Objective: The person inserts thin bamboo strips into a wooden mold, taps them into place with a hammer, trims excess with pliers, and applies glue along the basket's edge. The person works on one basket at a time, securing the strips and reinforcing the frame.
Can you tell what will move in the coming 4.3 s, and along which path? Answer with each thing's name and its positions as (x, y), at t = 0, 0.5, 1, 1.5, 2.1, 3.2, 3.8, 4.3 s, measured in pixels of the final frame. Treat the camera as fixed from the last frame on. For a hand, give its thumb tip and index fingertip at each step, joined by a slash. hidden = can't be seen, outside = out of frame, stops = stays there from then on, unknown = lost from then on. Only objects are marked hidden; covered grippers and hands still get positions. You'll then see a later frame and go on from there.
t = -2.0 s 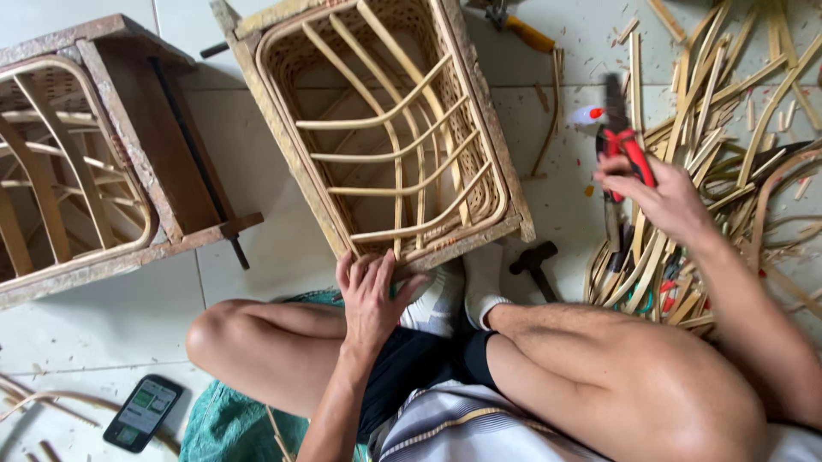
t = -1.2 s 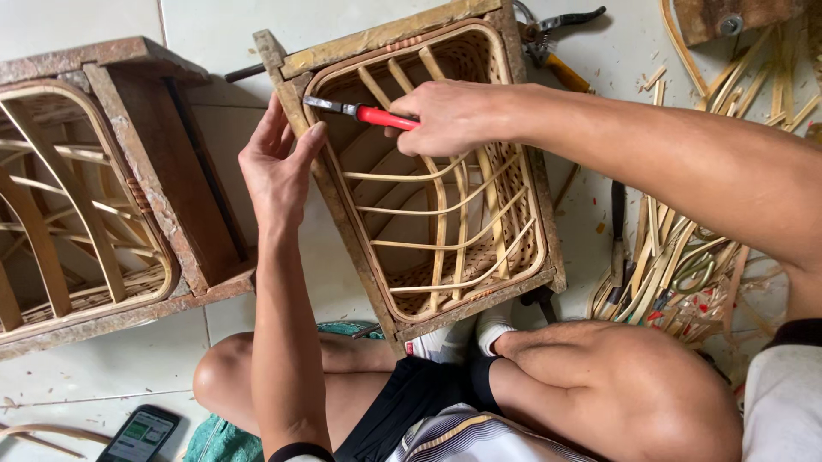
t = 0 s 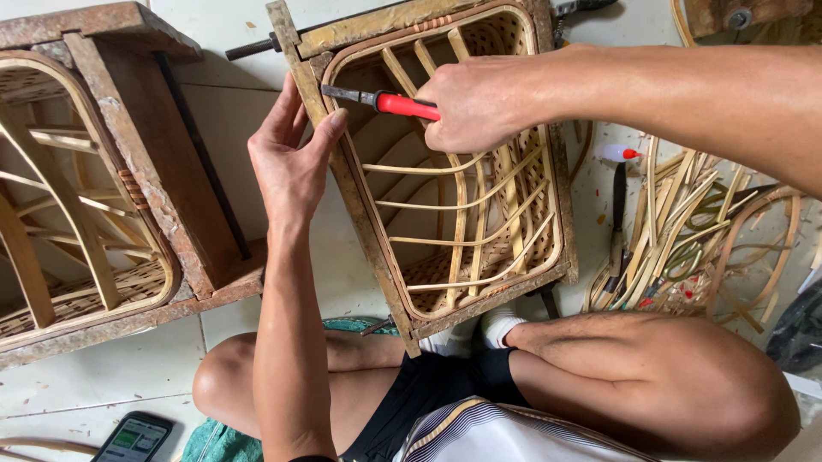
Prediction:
red-handled pliers: (383, 101) (400, 103) (391, 97) (392, 111) (416, 107) (638, 114) (585, 229) (585, 225)
left hand: (341, 117)/(295, 69) (339, 92)/(261, 42) (332, 90)/(260, 42) (329, 92)/(263, 48) (330, 93)/(263, 49) (344, 202)/(317, 167) (363, 268)/(335, 240) (420, 317)/(407, 298)
right hand: (448, 134)/(455, 135) (437, 150)/(424, 145) (428, 135)/(443, 148) (437, 145)/(449, 149) (426, 147)/(429, 158) (585, 141)/(579, 155) (557, 249)/(572, 239) (540, 289)/(550, 279)

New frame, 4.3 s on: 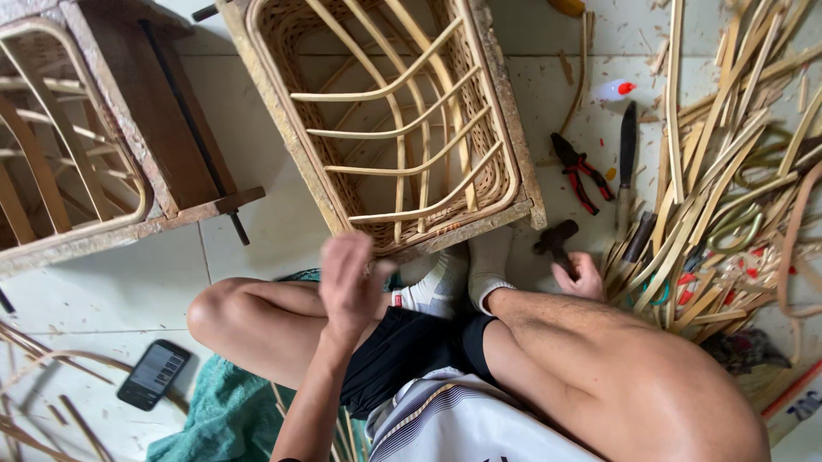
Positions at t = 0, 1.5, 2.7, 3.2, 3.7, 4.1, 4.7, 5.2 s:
hammer: (560, 249) (245, 63) hidden hidden hidden (241, 77) (546, 242) (482, 258)
left hand: (376, 257)/(354, 232) (323, 181)/(298, 172) (335, 199)/(292, 168) (336, 196)/(293, 162) (337, 194)/(294, 162) (328, 193)/(288, 160) (387, 272)/(401, 255) (386, 275)/(407, 251)
right hand: (554, 258)/(567, 248) (268, 80)/(279, 69) outside unknown

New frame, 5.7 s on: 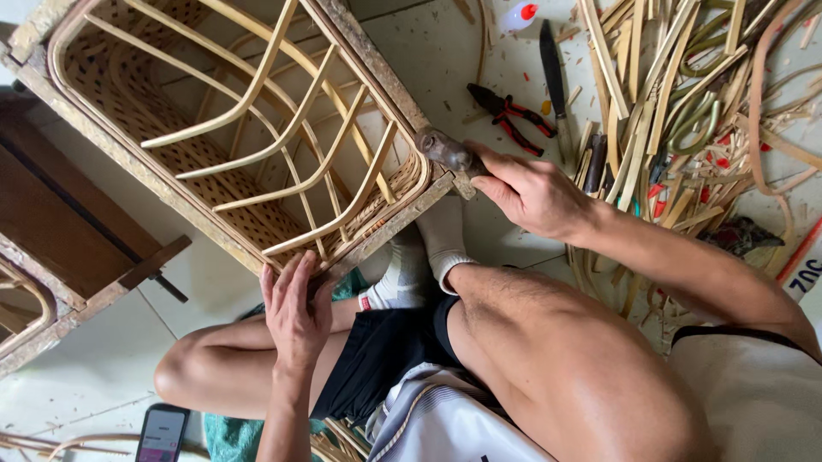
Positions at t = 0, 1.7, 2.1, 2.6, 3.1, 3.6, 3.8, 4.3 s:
hammer: (457, 157) hidden (192, 226) (513, 196) (498, 197) (487, 203) stops
glue bottle with red nozzle: (519, 15) (519, 15) (519, 15) (519, 15) (519, 15) (518, 6) outside outside
left hand: (327, 279)/(306, 258) (174, 235)/(223, 218) (259, 266)/(266, 246) (350, 257)/(316, 239) (350, 266)/(317, 258) (357, 268)/(322, 249) (226, 242)/(200, 240) (100, 89)/(69, 64)
right hand: (482, 176)/(474, 141) (261, 23)/(288, 39) (236, 227)/(204, 195) (498, 207)/(500, 185) (502, 184)/(509, 168) (497, 2)/outside outside outside

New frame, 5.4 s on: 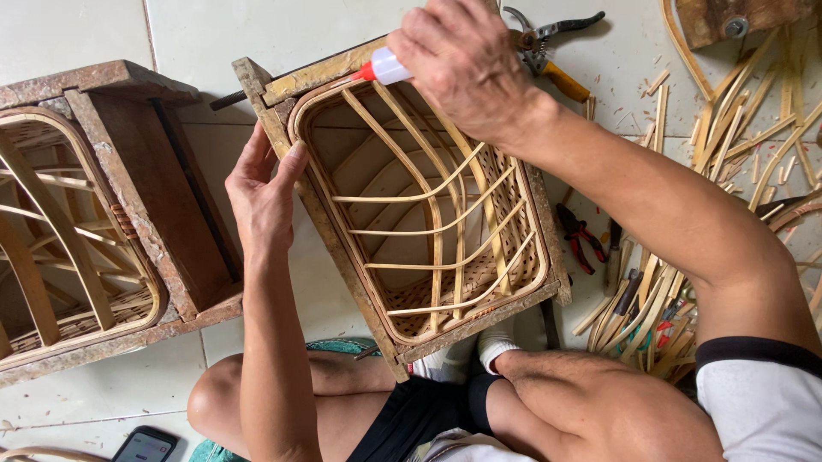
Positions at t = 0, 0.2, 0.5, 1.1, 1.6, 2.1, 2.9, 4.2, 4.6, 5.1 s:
glue bottle with red nozzle: (387, 67) (412, 65) (407, 66) (439, 60) (467, 48) (503, 40) (537, 147) (561, 238) (565, 252) (570, 269)
left hand: (302, 149)/(267, 115) (302, 150)/(268, 116) (301, 148)/(266, 114) (297, 152)/(267, 118) (295, 154)/(263, 123) (293, 156)/(262, 124) (289, 159)/(267, 137) (277, 153)/(277, 147) (269, 149)/(276, 146) (270, 144)/(273, 140)
right hand: (399, 55)/(410, 42) (425, 59)/(428, 39) (426, 58)/(425, 40) (453, 41)/(453, 30) (480, 31)/(481, 23) (511, 20)/(516, 18) (520, 152)/(514, 161) (538, 227)/(532, 234) (549, 239)/(543, 251) (553, 258)/(553, 272)

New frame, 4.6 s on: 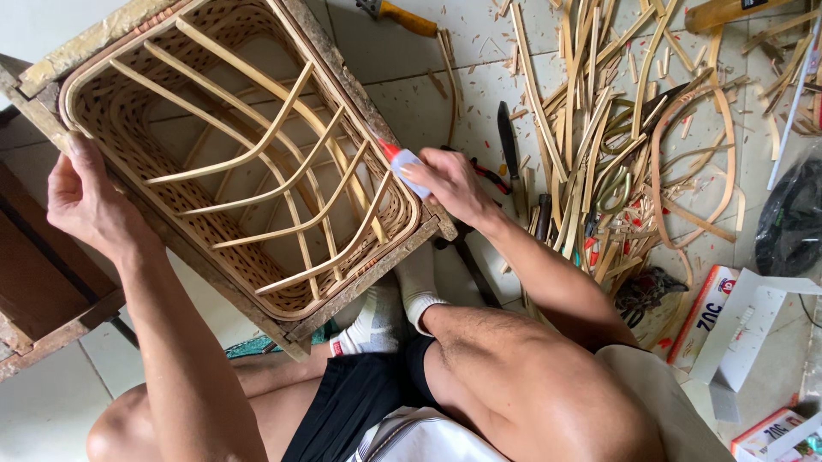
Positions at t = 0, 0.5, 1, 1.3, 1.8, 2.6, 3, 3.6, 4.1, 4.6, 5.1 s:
glue bottle with red nozzle: (407, 169) (421, 186) (454, 234) (461, 236) (442, 222) (425, 240) (399, 247) (381, 265) (356, 281) (302, 258) (229, 242)
left hand: (73, 139)/(91, 138) (71, 133)/(85, 132) (69, 135)/(88, 131) (211, 274)/(187, 254) (299, 322)/(254, 300) (305, 317)/(259, 300) (307, 314)/(259, 299) (308, 310)/(261, 297) (306, 311)/(263, 294) (278, 305)/(252, 284) (274, 300)/(249, 279)
right hand: (410, 168)/(419, 185) (422, 187)/(435, 204) (454, 234)/(464, 248) (461, 252)/(460, 217) (458, 224)/(446, 204) (442, 249)/(427, 224) (419, 247)/(399, 231) (400, 273)/(379, 251) (374, 287)/(353, 264) (322, 240)/(292, 235) (237, 251)/(212, 248)

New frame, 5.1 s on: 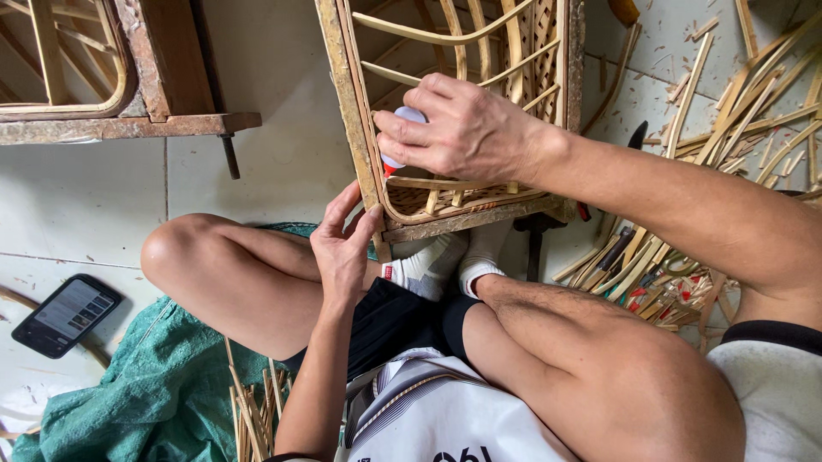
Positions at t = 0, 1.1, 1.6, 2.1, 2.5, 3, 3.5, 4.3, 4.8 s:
glue bottle with red nozzle: (402, 135) (372, 56) (362, 43) outside outside outside outside outside outside
left hand: (376, 211)/(361, 181) (377, 215)/(362, 184) (375, 216)/(362, 186) (377, 216)/(363, 185) (377, 218)/(363, 188) (376, 219)/(363, 189) (376, 221)/(364, 191) (374, 226)/(362, 195) (372, 227)/(360, 195)
right hand: (404, 147)/(386, 132) (374, 76)/(357, 58) (358, 75)/(349, 37) outside outside outside outside outside outside

